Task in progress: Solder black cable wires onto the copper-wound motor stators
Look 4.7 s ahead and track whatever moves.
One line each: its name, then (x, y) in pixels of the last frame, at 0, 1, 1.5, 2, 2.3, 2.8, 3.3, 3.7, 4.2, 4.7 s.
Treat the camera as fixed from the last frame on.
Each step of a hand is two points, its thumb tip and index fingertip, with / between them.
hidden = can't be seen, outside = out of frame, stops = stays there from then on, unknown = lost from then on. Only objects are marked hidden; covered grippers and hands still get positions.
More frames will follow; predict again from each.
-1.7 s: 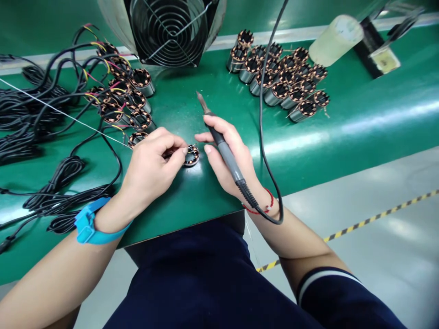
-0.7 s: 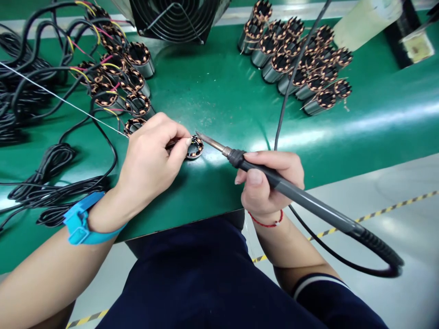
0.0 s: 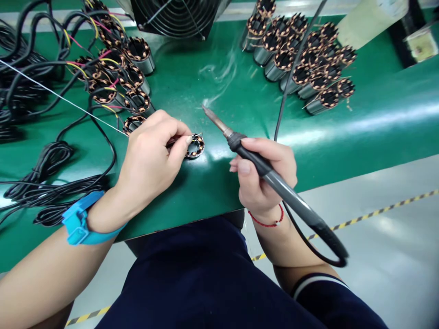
grey soldering iron: (268, 174) (212, 150) (240, 161) (289, 178) (249, 148) (217, 130) (217, 134) (216, 138) (214, 135) (211, 145)
thin silver solder wire: (69, 101) (60, 94) (62, 98) (64, 100) (59, 97) (40, 86) (29, 87) (33, 89) (27, 81) outside
copper-wound stator with black cable: (194, 146) (189, 151) (188, 151) (188, 151) (188, 151) (188, 151) (188, 152) (186, 148) (188, 149) (189, 167)
left hand: (185, 137)/(190, 142) (181, 142)/(182, 149) (177, 142)/(183, 148) (177, 142)/(182, 148) (180, 141)/(182, 146) (181, 141)/(183, 147) (182, 143)/(183, 150) (187, 145)/(180, 153) (184, 151)/(187, 158) (175, 172)/(193, 170)
right hand: (239, 163)/(242, 140) (194, 161)/(186, 122) unknown

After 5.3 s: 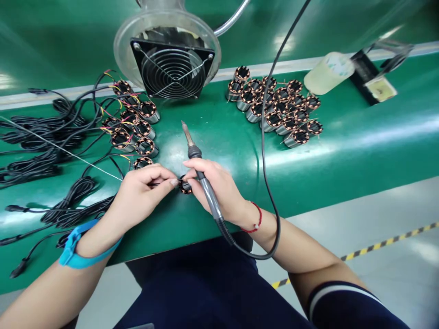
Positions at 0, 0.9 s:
thin silver solder wire: (65, 152) outside
left hand: (176, 180)/(176, 185) (129, 197)/(129, 188)
right hand: (192, 181)/(182, 165) (184, 194)/(184, 171)

